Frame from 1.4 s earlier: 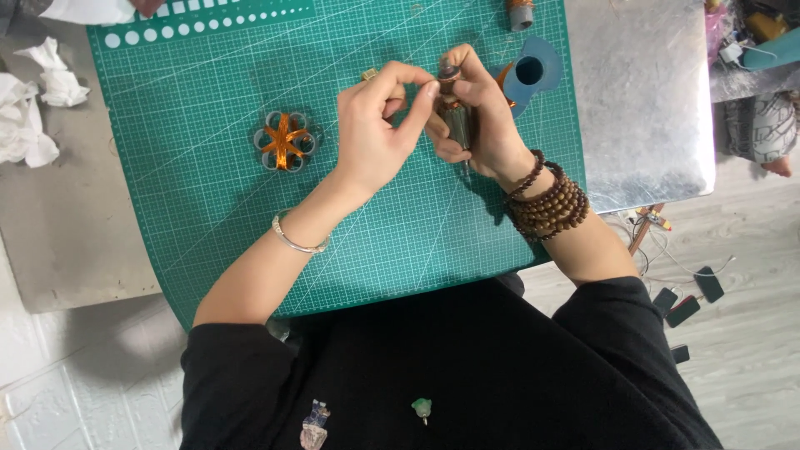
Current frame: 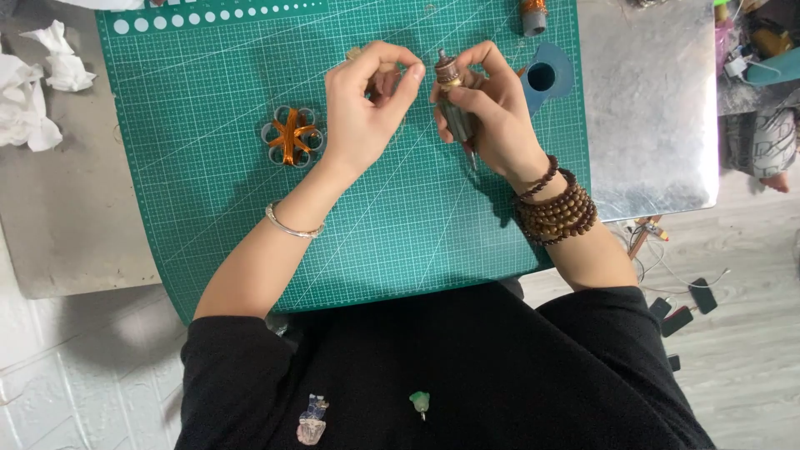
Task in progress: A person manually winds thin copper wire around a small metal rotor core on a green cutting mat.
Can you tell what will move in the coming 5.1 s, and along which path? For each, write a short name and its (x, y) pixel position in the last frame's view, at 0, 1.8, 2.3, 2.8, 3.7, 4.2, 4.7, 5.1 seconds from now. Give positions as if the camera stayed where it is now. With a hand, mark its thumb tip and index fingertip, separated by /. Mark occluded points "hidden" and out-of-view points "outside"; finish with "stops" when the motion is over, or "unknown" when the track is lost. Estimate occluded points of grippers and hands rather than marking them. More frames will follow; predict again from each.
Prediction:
small metal rotor core: (456, 110) (469, 93) stops
thin copper wire strand: (426, 66) hidden hidden hidden hidden hidden (432, 91) (427, 101)
right hand: (449, 86)/(457, 79) (411, 118)/(406, 111) (409, 123)/(407, 113) (413, 125)/(416, 124) (411, 128)/(405, 120) (417, 124)/(420, 111) (437, 95)/(436, 71) (433, 97)/(428, 82)

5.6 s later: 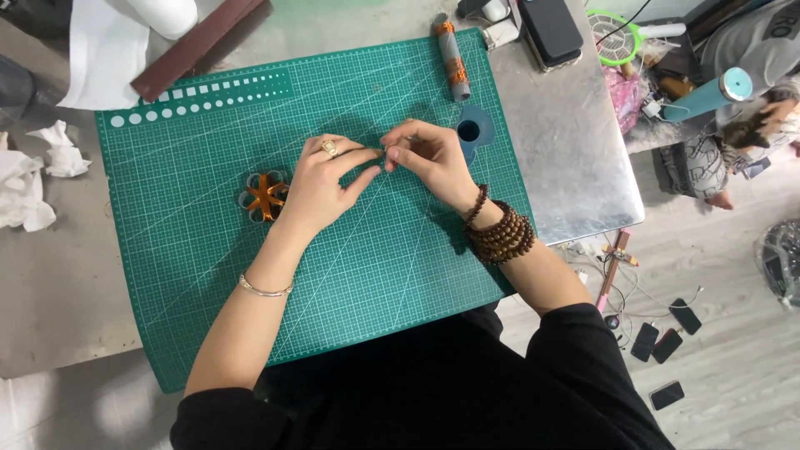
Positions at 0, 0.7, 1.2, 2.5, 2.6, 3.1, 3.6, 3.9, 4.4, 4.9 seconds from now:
small metal rotor core: (417, 148) (417, 148) (417, 148) (417, 148) (406, 145) (404, 149) (399, 157) (400, 168) (419, 166) (419, 162)
thin copper wire strand: (382, 157) (387, 155) (384, 164) (368, 138) (368, 140) (370, 149) (367, 149) (365, 146) (382, 158) (381, 164)
left hand: (376, 166)/(378, 156) (349, 150)/(369, 148) (380, 165)/(381, 161) (358, 144)/(359, 132) (354, 142)/(359, 140) (363, 151)/(368, 148) (359, 155)/(365, 150) (356, 150)/(363, 147) (376, 162)/(380, 157) (376, 162)/(374, 169)
right hand: (387, 149)/(379, 144) (393, 143)/(384, 136) (387, 152)/(376, 146) (394, 145)/(386, 127) (399, 140)/(399, 121) (395, 153)/(397, 133) (391, 156)/(376, 145) (386, 159)/(374, 162) (384, 166)/(384, 171) (384, 166)/(384, 166)

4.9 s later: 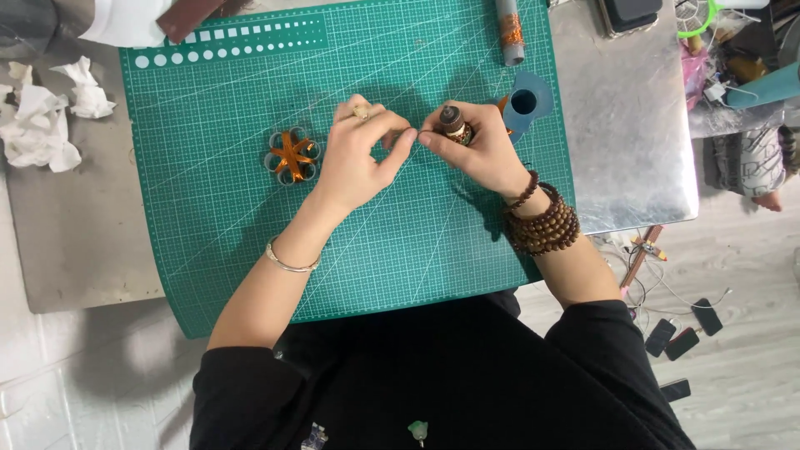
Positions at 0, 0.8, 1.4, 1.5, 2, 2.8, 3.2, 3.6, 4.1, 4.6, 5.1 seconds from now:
small metal rotor core: (459, 132) (445, 138) (423, 153) (425, 155) stops
thin copper wire strand: (419, 132) (415, 121) (409, 119) (410, 123) (412, 122) (418, 124) stops
left hand: (413, 130)/(411, 138) (407, 123)/(411, 125) (406, 124)/(406, 118) (407, 124)/(406, 121) (409, 125)/(408, 121) (415, 130)/(415, 126) stops
right hand: (421, 135)/(421, 134) (421, 128)/(429, 128) (421, 126)/(404, 130) (420, 130)/(405, 133) (422, 127)/(410, 134) (426, 124)/(413, 137) stops

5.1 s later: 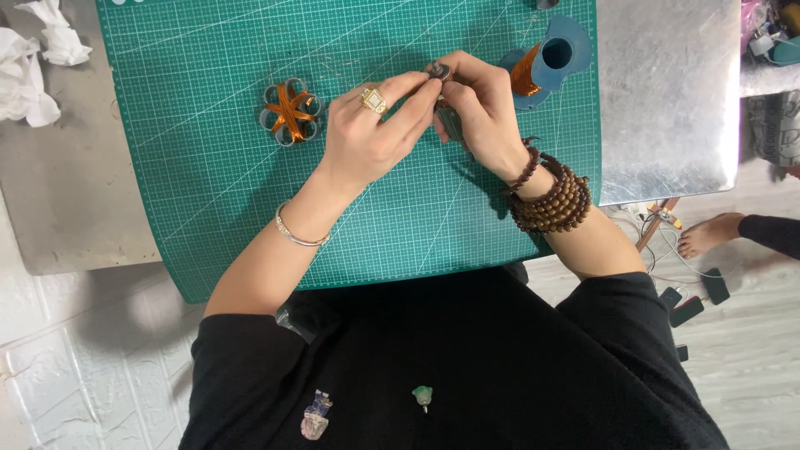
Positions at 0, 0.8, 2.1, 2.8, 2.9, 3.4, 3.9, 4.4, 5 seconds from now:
small metal rotor core: (448, 114) (447, 113) (460, 111) (447, 115) (450, 108) (461, 84) (464, 79) (472, 82) (481, 72)
thin copper wire strand: (439, 80) (434, 78) (433, 83) (426, 90) (424, 83) (429, 73) (371, 37) (395, 58) (421, 79)
left hand: (431, 87)/(435, 80) (429, 83)/(430, 81) (429, 86)/(432, 92) (424, 88)/(426, 89) (418, 85)/(424, 84) (416, 77)/(417, 81) (347, 26)/(351, 34) (391, 51)/(393, 50) (400, 75)/(398, 83)
right hand: (439, 76)/(430, 94) (436, 82)/(420, 84) (448, 82)/(451, 76) (438, 98)/(453, 95) (441, 89)/(452, 87) (458, 58)/(470, 59) (446, 65)/(464, 60) (460, 54)/(442, 40) (432, 77)/(434, 77)

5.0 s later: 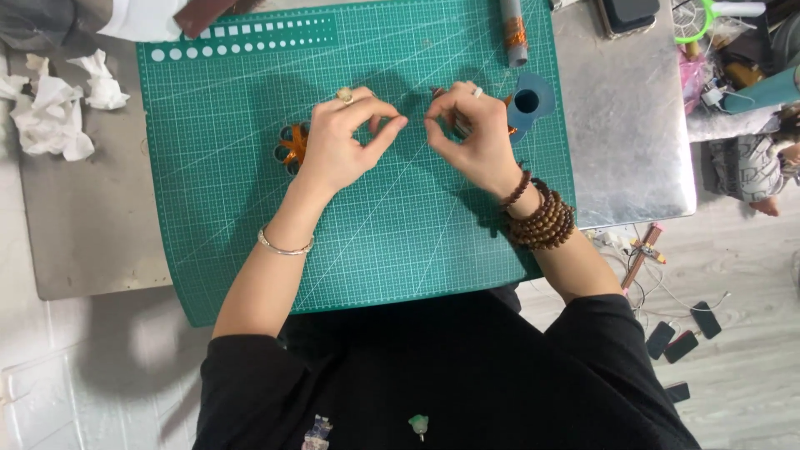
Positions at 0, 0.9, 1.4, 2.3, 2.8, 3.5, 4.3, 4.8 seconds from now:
thin copper wire strand: (416, 119) (428, 129) (505, 103) (431, 129) (458, 131) (442, 134) (421, 125) (464, 121)
left hand: (399, 115)/(398, 122) (410, 116)/(404, 119) (409, 108)/(401, 112) (416, 135)/(428, 129) (416, 130)/(419, 130) (434, 137)/(437, 135) (426, 124)/(418, 121) (412, 112)/(400, 125)
right hand: (425, 117)/(427, 117) (441, 124)/(448, 119) (641, 76)/(638, 82) (428, 133)/(415, 141) (478, 135)/(475, 136) (450, 142)/(449, 141) (435, 124)/(441, 129) (542, 126)/(545, 130)

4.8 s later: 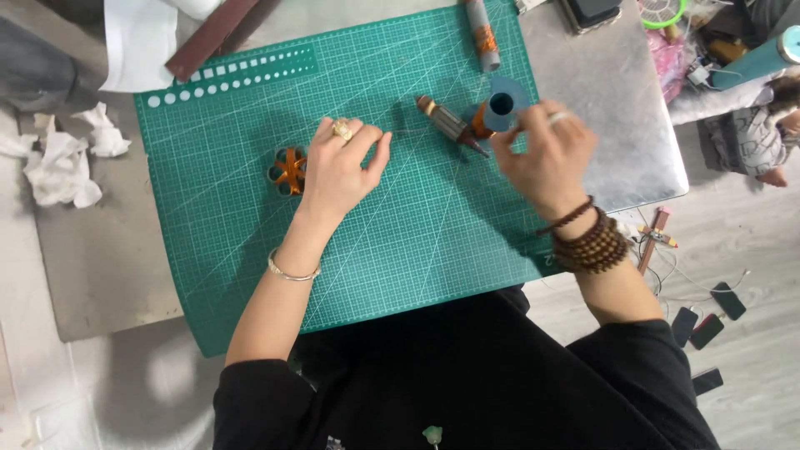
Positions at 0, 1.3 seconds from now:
thin copper wire strand: (440, 135) (519, 138)
right hand: (517, 131)/(520, 134) (677, 152)/(683, 160)

